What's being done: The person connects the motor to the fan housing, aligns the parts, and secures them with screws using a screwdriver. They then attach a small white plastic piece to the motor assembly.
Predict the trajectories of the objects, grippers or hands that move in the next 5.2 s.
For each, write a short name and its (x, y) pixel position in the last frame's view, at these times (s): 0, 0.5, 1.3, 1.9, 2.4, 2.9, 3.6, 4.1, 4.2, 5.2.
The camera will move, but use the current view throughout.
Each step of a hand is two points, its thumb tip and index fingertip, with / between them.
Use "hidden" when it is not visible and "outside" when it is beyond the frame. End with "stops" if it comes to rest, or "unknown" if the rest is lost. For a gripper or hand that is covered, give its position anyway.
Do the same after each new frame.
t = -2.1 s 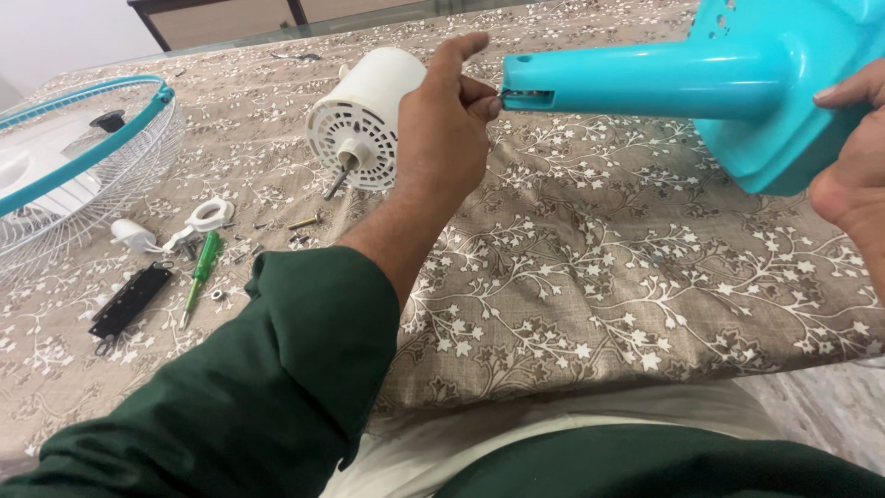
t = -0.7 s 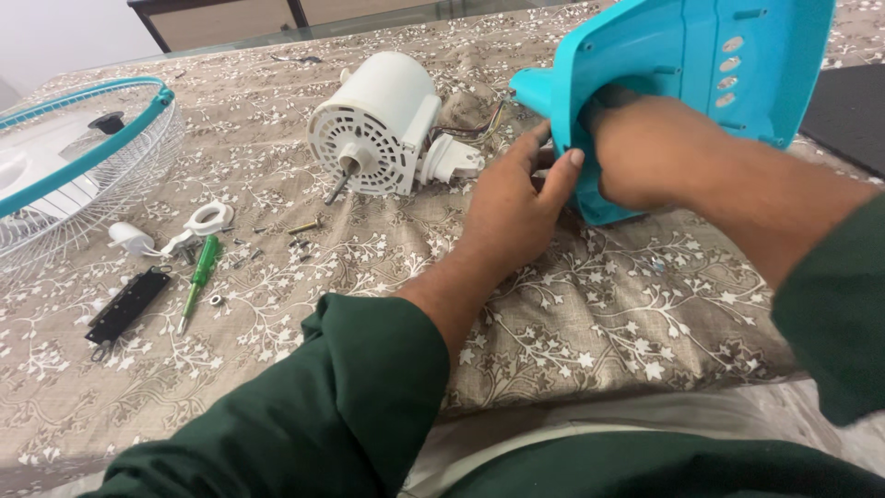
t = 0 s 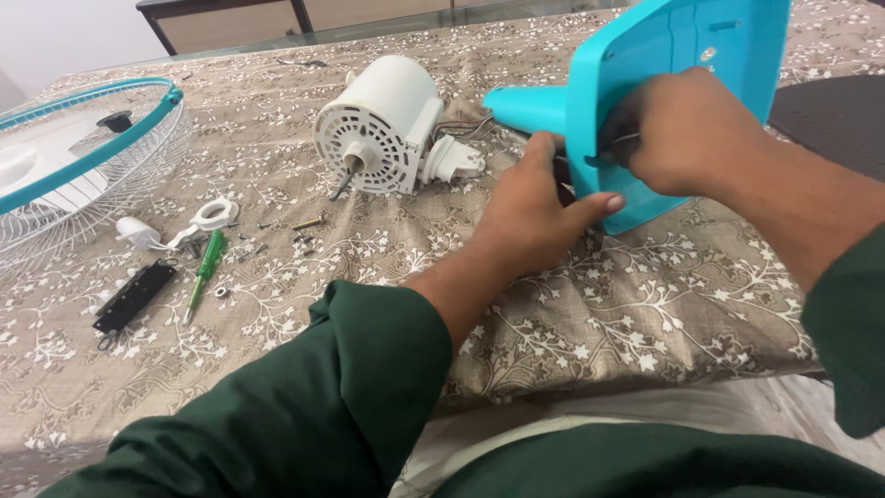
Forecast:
turquoise fan base housing: (643, 104) (616, 113) (638, 95) (610, 75) (614, 77) (644, 70) (647, 78) (632, 94) (639, 95) (639, 80)
bundle of motor wires: (622, 140) (700, 164) (665, 131) (620, 86) (599, 120) (636, 123) (606, 138) (693, 87) hidden hidden
left hand: (618, 205)/(570, 158) (677, 192)/(587, 144) (635, 192)/(577, 145) (632, 162)/(585, 120) (627, 183)/(578, 153) (633, 78)/(535, 72) (611, 80)/(594, 101) (630, 207)/(583, 134) (673, 217)/(605, 142) (696, 122)/(616, 86)
right hand: (623, 153)/(607, 139) (754, 157)/(745, 153) (714, 140)/(700, 157) (651, 110)/(688, 115) (607, 112)/(592, 127) (627, 130)/(621, 148) (622, 127)/(612, 162) (635, 111)/(621, 125) (648, 104)/(635, 113) (651, 113)/(647, 109)

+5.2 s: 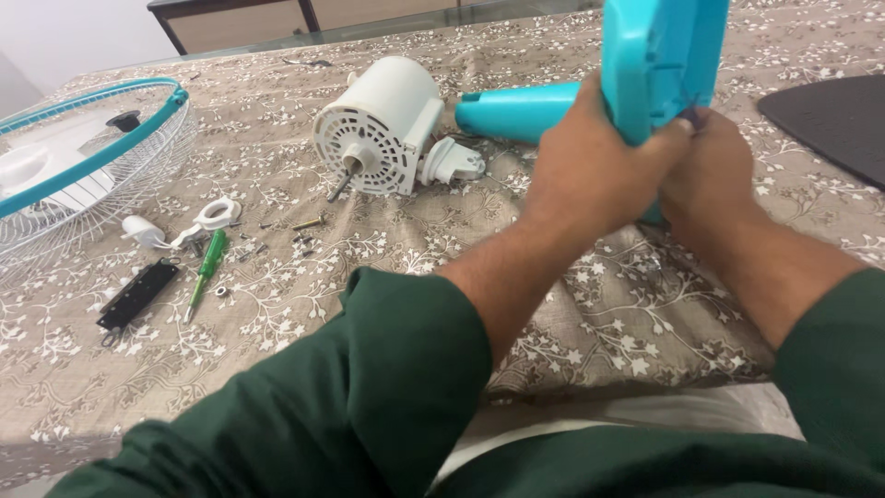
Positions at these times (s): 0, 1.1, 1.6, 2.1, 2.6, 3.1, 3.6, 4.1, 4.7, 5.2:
turquoise fan base housing: (636, 83) (707, 101) (682, 114) (674, 118) (675, 118) (685, 100) (679, 100) (666, 100) (661, 78) (650, 63)
white fan motor: (379, 126) (379, 126) (379, 126) (379, 126) (373, 129) (360, 134) (353, 138) (350, 135) (348, 140) (346, 142)
left hand: (691, 126)/(613, 89) (819, 224)/(699, 75) (779, 218)/(648, 88) (542, 162)/(516, 107) (414, 195)/(434, 130) (413, 187)/(415, 126) (415, 184)/(408, 120) (415, 171)/(404, 119) (419, 164)/(392, 117) (413, 159)/(390, 118)
right hand: (649, 117)/(646, 112) (739, 33)/(725, 51) (724, 89)/(705, 98) (807, 88)/(794, 104) (621, 220)/(739, 122) (713, 134)/(722, 84) (722, 144)/(718, 100) (696, 152)/(708, 79) (704, 60)/(697, 66) (690, 34)/(681, 47)

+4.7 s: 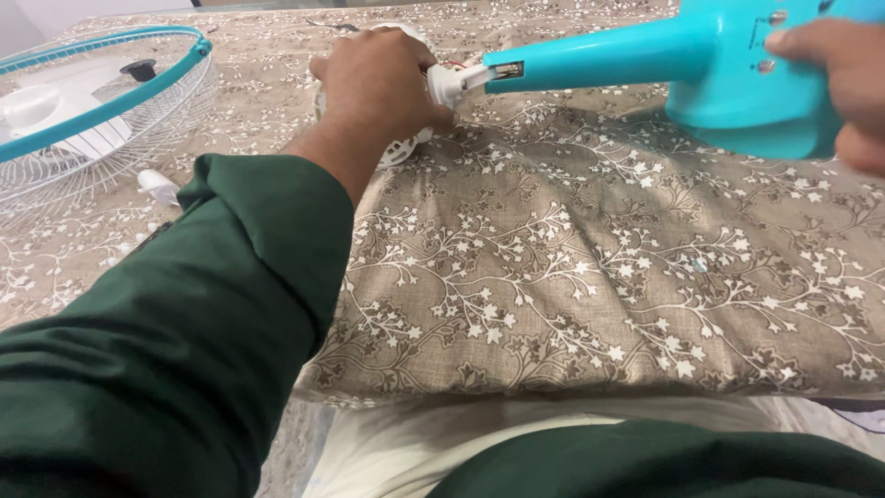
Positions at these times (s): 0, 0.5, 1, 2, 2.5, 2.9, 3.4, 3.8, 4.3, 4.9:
turquoise fan base housing: (719, 58) (706, 42) (700, 42) (685, 39) (687, 59) (711, 68) (721, 70) (717, 80) (758, 84) (757, 85)
white fan motor: (384, 91) (382, 93) (383, 92) (374, 89) (375, 89) (390, 88) (401, 93) (398, 104) (445, 134) (450, 146)
left hand: (451, 129)/(426, 75) (444, 123)/(423, 76) (449, 145)/(432, 76) (441, 115)/(416, 74) (446, 126)/(422, 76) (451, 142)/(437, 57) (362, 50)/(372, 98) (387, 62)/(374, 104) (450, 91)/(418, 130) (504, 43)/(490, 19)
right hand: (772, 40)/(760, 49) (757, 12)/(742, 27) (757, 13)/(742, 25) (745, 28)/(737, 23) (737, 66)/outside (717, 164)/(754, 108) (713, 168)/(760, 114) (725, 166)/(754, 125) (805, 192)/(822, 105) (810, 129)/(819, 85)

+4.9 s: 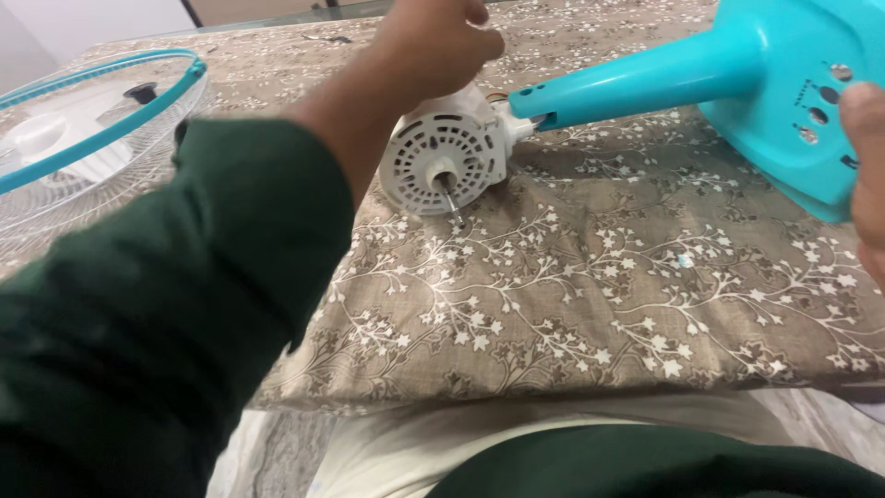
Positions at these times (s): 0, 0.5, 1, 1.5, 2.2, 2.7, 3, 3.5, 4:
turquoise fan base housing: (754, 72) (762, 73) (757, 68) (757, 58) (726, 57) (706, 62) (714, 62) (726, 52) (725, 50)
left hand: (493, 45)/(478, 21) (500, 95)/(505, 97) (490, 98)/(508, 80) (485, 91)/(502, 81) (483, 101)/(511, 86) (488, 100)/(512, 87) (484, 99)/(510, 85) (470, 95)/(497, 95) (479, 94)/(493, 96)
right hand: (809, 115)/(819, 69) (846, 104)/(860, 73) (852, 90)/(839, 70) (598, 232)/(613, 204) (612, 48)/(560, 84) (614, 62)/(560, 90) (614, 62)/(564, 87) (607, 70)/(566, 85) (606, 68)/(567, 82)

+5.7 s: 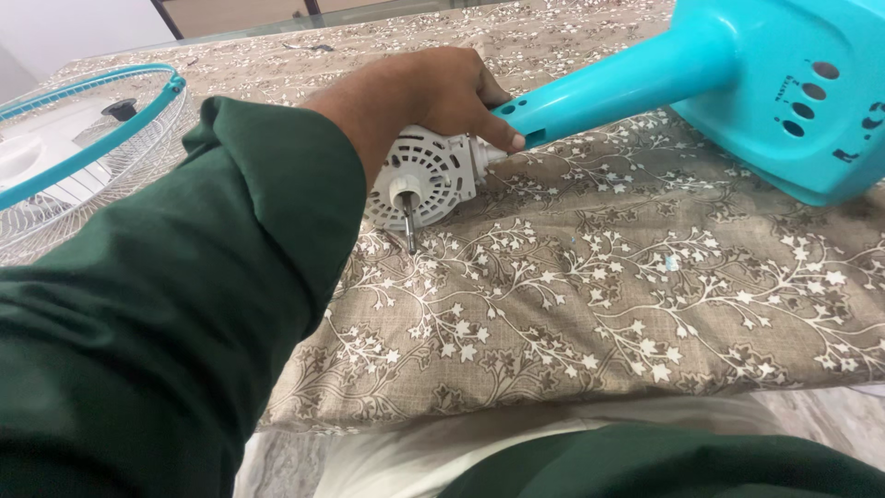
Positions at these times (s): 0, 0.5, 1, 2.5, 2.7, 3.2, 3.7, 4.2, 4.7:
white fan motor: (420, 166) (424, 166) (427, 163) (399, 151) stops
long brass bolt: hidden hidden hidden (298, 227) (298, 227) (285, 236) (270, 246) (252, 258) (449, 175)
left hand: (512, 153)/(499, 114) (512, 154)/(500, 121) (512, 159)/(501, 118) (274, 61)/(278, 63) (194, 171)/(197, 171) (178, 302)/(177, 287) (188, 310)/(180, 308) (175, 298)/(164, 296) (316, 221)/(327, 210)

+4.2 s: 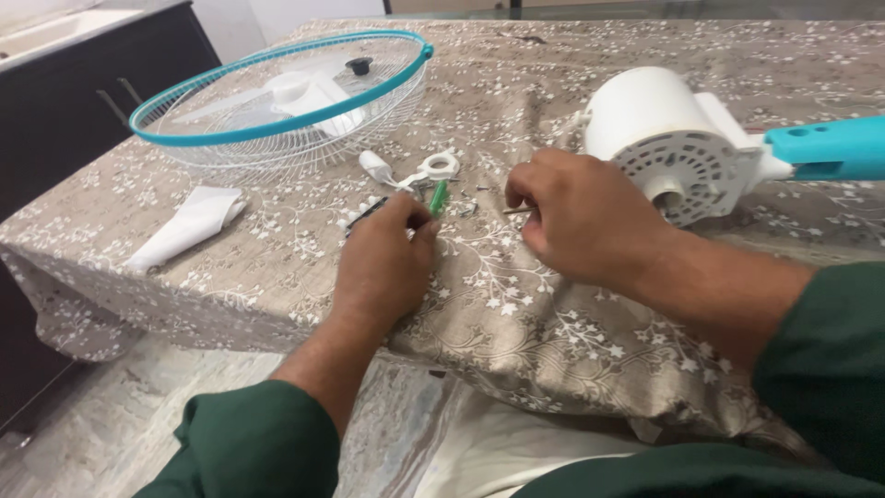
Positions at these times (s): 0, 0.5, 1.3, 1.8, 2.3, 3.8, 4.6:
turquoise fan base housing: (832, 149) (832, 149) (832, 149) (832, 149) (832, 149) (836, 129) outside
long brass bolt: (519, 210) (785, 178) outside (819, 109) (826, 185) hidden (836, 108)
left hand: (435, 227)/(424, 222) (623, 190)/(622, 183) (864, 176)/(862, 176) (871, 165)/(850, 152) (782, 138)/(801, 166) (795, 137)/(807, 159) (865, 152)/(838, 145)
right hand: (535, 219)/(524, 202) (826, 170)/(828, 159) outside (840, 99)/(854, 88) (844, 120)/(817, 116) (785, 183)/(770, 120) (857, 112)/(831, 90)

